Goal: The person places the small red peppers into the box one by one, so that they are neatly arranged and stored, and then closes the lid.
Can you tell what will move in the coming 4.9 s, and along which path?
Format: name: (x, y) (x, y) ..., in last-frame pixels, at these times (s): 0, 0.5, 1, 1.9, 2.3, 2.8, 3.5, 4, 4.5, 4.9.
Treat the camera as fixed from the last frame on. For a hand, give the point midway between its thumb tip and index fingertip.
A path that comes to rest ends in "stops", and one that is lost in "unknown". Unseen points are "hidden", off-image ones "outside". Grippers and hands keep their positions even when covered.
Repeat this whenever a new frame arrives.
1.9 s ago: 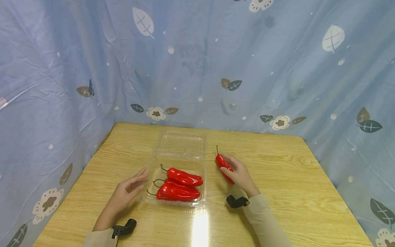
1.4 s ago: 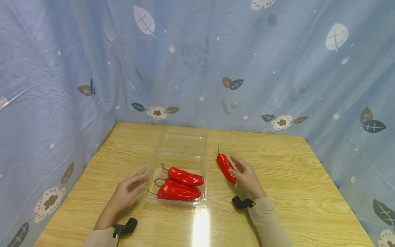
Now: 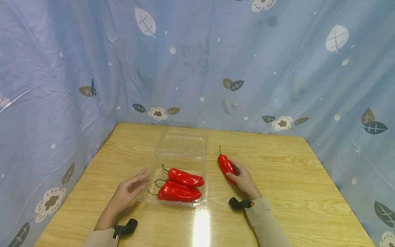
small red pepper: (227, 168) (227, 168) (226, 168) (223, 167) (219, 165) (210, 162) (195, 159) (187, 161) (184, 164) (183, 165)
right hand: (229, 167) (230, 168) (230, 168) (227, 166) (223, 165) (215, 161) (199, 159) (190, 161) (187, 164) (185, 166)

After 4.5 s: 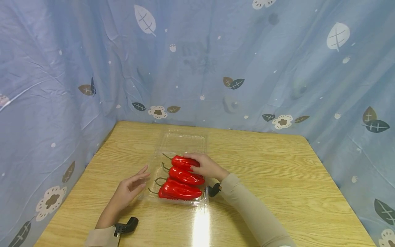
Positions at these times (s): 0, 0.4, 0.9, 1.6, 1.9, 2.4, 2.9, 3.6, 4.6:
right hand: (187, 163) (186, 164) (186, 163) (193, 158) (199, 155) (208, 148) (210, 146) stops

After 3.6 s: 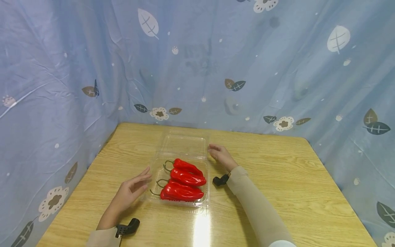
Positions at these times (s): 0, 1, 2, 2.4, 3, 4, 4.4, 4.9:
clear plastic box with hinged lid: (181, 170) (181, 168) (181, 165) (181, 164) (181, 166) (179, 176) (178, 178) (179, 179)
right hand: (210, 148) (210, 145) (210, 141) (211, 143) (212, 148) (214, 167) (213, 171) (210, 181)

